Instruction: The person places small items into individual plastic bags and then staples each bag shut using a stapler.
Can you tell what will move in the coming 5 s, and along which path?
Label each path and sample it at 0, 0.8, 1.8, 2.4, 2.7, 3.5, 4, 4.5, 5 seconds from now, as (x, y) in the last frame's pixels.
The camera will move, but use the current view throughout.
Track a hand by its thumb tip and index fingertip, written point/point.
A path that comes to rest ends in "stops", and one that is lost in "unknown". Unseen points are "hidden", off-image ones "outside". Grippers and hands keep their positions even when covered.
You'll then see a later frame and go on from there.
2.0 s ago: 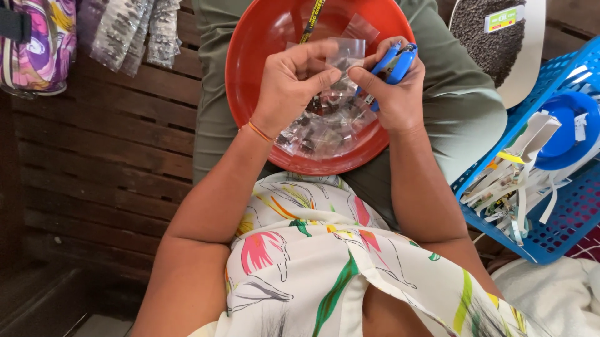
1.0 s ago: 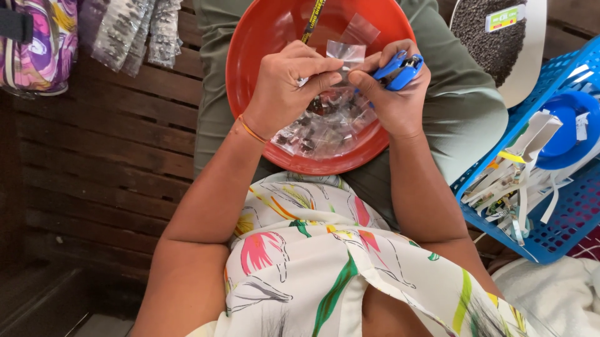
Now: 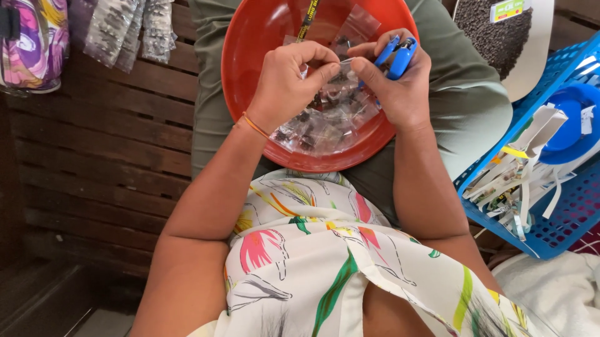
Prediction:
yellow card strip with attached packets: (300, 38) (300, 38) (300, 38) (300, 38) (300, 38) (295, 59) (307, 70) (339, 66) (345, 64)
small clear bag of peppercorns: (343, 75) (340, 79) (343, 82) (347, 74) (343, 84) (346, 57) (341, 61) (331, 77) (336, 73)
left hand: (339, 67)/(338, 69) (341, 69)/(337, 64) (343, 72)/(344, 74) (335, 67)/(335, 61) (344, 75)/(344, 75) (297, 44)/(296, 26) (318, 57)/(310, 52) (327, 96)/(340, 66) (336, 99)/(345, 68)
right hand: (356, 63)/(378, 55) (346, 66)/(370, 56) (347, 69)/(372, 58) (359, 58)/(384, 52) (351, 69)/(372, 61) (364, 50)/(386, 46) (361, 56)/(381, 49) (346, 64)/(366, 55) (351, 60)/(376, 54)

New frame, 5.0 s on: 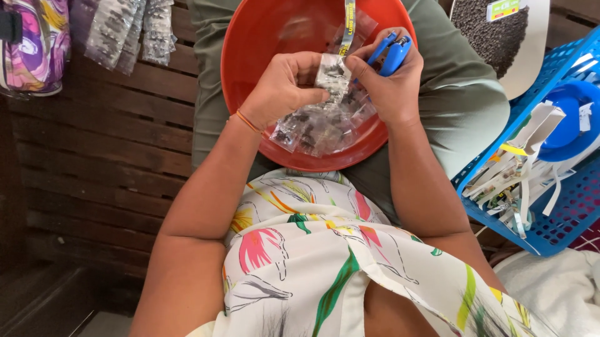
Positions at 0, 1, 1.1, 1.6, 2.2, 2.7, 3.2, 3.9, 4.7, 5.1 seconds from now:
blue stapler: (390, 54) (384, 58) (387, 58) (390, 57) (390, 37) (402, 46) (402, 44) (394, 40) (386, 44) (391, 40)
yellow card strip with attached packets: (340, 61) (341, 64) (343, 64) (346, 65) (351, 65) (360, 65) (353, 65) (361, 67) (353, 70) (354, 65)
small clear bag of peppercorns: (333, 72) (335, 80) (339, 80) (342, 82) (348, 80) (356, 80) (348, 79) (356, 80) (349, 73) (346, 74)
left hand: (333, 98)/(342, 67) (340, 70)/(341, 69) (341, 70)/(342, 65) (342, 66)/(344, 69) (345, 69)/(345, 73) (352, 72)/(353, 75) (346, 68)/(345, 73) (361, 65)/(358, 73) (379, 75)/(352, 92) (373, 76)/(363, 78)
right hand: (347, 59)/(373, 53) (343, 63)/(367, 55) (347, 60)/(370, 54) (351, 58)/(373, 51) (393, 34)/(388, 25) (363, 51)/(385, 41) (408, 31)/(393, 15) (403, 24)/(390, 23) (384, 35)/(385, 38) (381, 38)/(395, 44)

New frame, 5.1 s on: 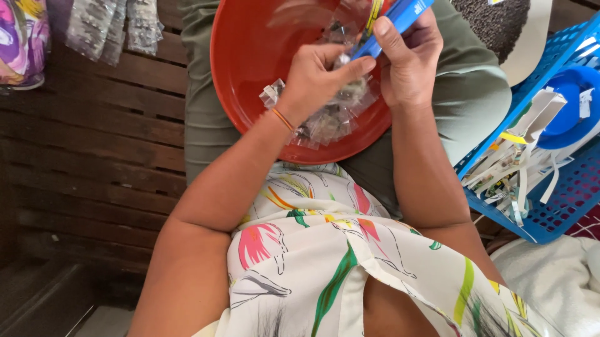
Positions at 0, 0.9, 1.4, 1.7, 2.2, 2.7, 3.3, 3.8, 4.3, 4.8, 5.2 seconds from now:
blue stapler: (391, 24) (435, 35) (405, 34) (397, 35) (392, 37) (372, 45) (373, 46) (387, 44) (397, 42) (400, 45) (385, 52)
yellow card strip with attached packets: (352, 52) (271, 49) (280, 32) (289, 15) stops
small clear bag of peppercorns: hidden hidden (340, 29) (346, 35) (345, 37) (332, 52) (332, 50) (339, 38) (346, 32) (354, 37) (340, 45)
left hand: (372, 63)/(361, 66) (341, 48)/(340, 17) (331, 22)/(339, 15) (340, 33)/(349, 25) (342, 46)/(343, 40) (333, 47)/(334, 58) (303, 21)/(328, 41) (332, 46)/(337, 47) (343, 49)/(346, 48) (343, 55)/outside (332, 61)/(337, 41)
right hand: (381, 22)/(395, 29) (423, 18)/(437, 3) (372, 27)/(385, 21) (359, 38)/(377, 28) (348, 43)/(368, 35) (337, 51)/(354, 45) (336, 58)/(353, 45) (348, 48)/(369, 41) (355, 42)/(376, 35) (359, 45)/(383, 40) (341, 53)/(366, 47)

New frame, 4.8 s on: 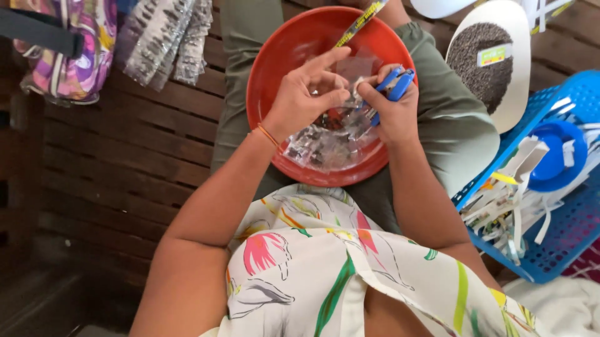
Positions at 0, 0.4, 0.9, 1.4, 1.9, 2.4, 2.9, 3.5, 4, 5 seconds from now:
blue stapler: (393, 88) (381, 93) (379, 94) (391, 91) (384, 86) (388, 83) (388, 88) (398, 91) (401, 88) (402, 82)
small clear bag of peppercorns: (355, 81) (344, 86) (337, 87) (343, 93) (344, 95) (346, 99) (347, 101) (347, 98) (351, 97) (317, 82)
left hand: (347, 94)/(346, 52) (338, 98)/(342, 83) (336, 95)/(339, 80) (341, 91)/(344, 83) (344, 90)/(346, 82) (348, 94)/(347, 85) (350, 94)/(348, 86) (336, 90)/(342, 97) (351, 84)/(353, 79) (319, 71)/(319, 70)
right hand: (359, 87)/(379, 84) (345, 92)/(365, 88) (345, 94)/(365, 89) (351, 87)/(375, 85) (350, 86)/(367, 84) (352, 85)/(370, 83) (351, 86)/(370, 86) (356, 86)/(379, 86) (360, 82)/(381, 84) (368, 80)/(381, 79)

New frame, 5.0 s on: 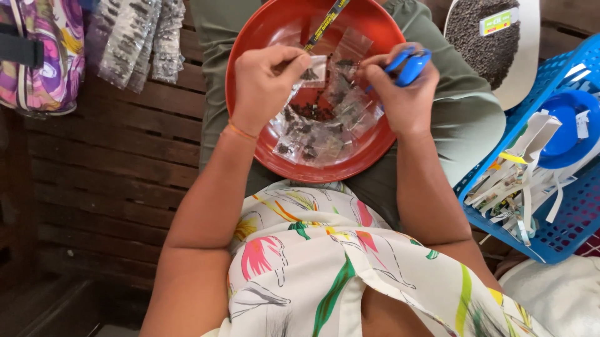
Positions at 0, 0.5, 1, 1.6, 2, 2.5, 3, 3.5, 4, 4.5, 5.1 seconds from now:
blue stapler: (407, 67) (410, 66) (393, 70) (386, 69) (383, 72) (384, 72) (390, 70) (387, 71) (393, 55) (385, 60) (383, 60)
yellow card strip with attached packets: (307, 50) (301, 63) (328, 72) (335, 75) (335, 77) (338, 82) (345, 82) (346, 81) (345, 79) (354, 84) (355, 87)
small clear bag of peppercorns: (312, 72) (352, 57) (343, 70) (335, 74) (334, 79) (335, 87) (339, 85) (339, 85) (339, 85) (346, 89) (348, 91)
left hand: (314, 60)/(314, 58) (301, 42)/(300, 23) (325, 64)/(323, 69) (325, 53)/(337, 75) (337, 67)/(339, 73) (342, 76)/(341, 80) (344, 77)/(339, 89) (337, 80)/(337, 89) (334, 78)/(333, 89) (342, 85)/(340, 96) (346, 85)/(342, 98)
right hand: (369, 67)/(383, 65) (374, 61)/(391, 59) (358, 69)/(376, 67) (351, 70)/(367, 69) (349, 74)/(366, 71) (348, 72)/(364, 71) (351, 73)/(370, 72) (352, 71)/(368, 69) (402, 44)/(394, 43) (392, 43)/(379, 43) (387, 44)/(383, 58)

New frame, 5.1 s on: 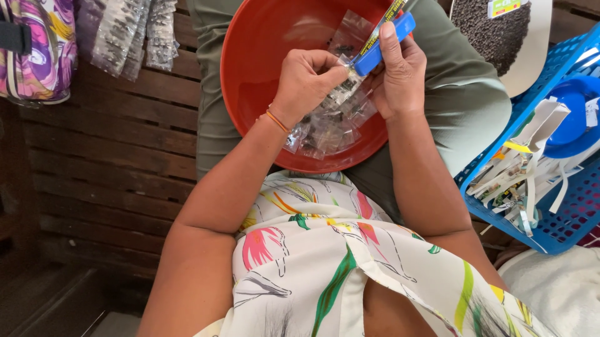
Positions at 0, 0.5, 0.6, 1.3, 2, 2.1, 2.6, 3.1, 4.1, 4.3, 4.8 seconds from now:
blue stapler: (383, 44) (381, 43) (383, 43) (397, 53) (373, 74) (374, 78) (397, 61) (397, 64) (400, 59) (395, 60) (401, 59)
yellow card strip with attached packets: (352, 72) (348, 67) (348, 67) (303, 58) (311, 44) stops
small clear bag of peppercorns: (347, 78) (339, 73) (337, 75) (302, 40) hidden hidden hidden hidden hidden hidden hidden
small clear bag of peppercorns: hidden hidden hidden hidden hidden hidden (349, 58) (352, 74) (349, 72) (349, 59) (351, 58)
left hand: (345, 72)/(340, 85) (367, 70)/(330, 90) (367, 72)/(333, 93) (318, 42)/(309, 18) (332, 72)/(346, 59) (341, 79)/(338, 85) (333, 52)/(342, 52) (360, 84)/(362, 89) (347, 73)/(353, 73) (342, 61)/(350, 59) (345, 67)/(337, 23)
right hand: (387, 27)/(383, 42) (376, 31)/(384, 49) (373, 35)/(383, 48) (367, 54)/(381, 55) (346, 92)/(361, 84) (346, 97)/(360, 88) (363, 63)/(380, 52) (360, 67)/(377, 58) (361, 59)/(380, 55) (358, 63)/(374, 54) (360, 60)/(383, 58)

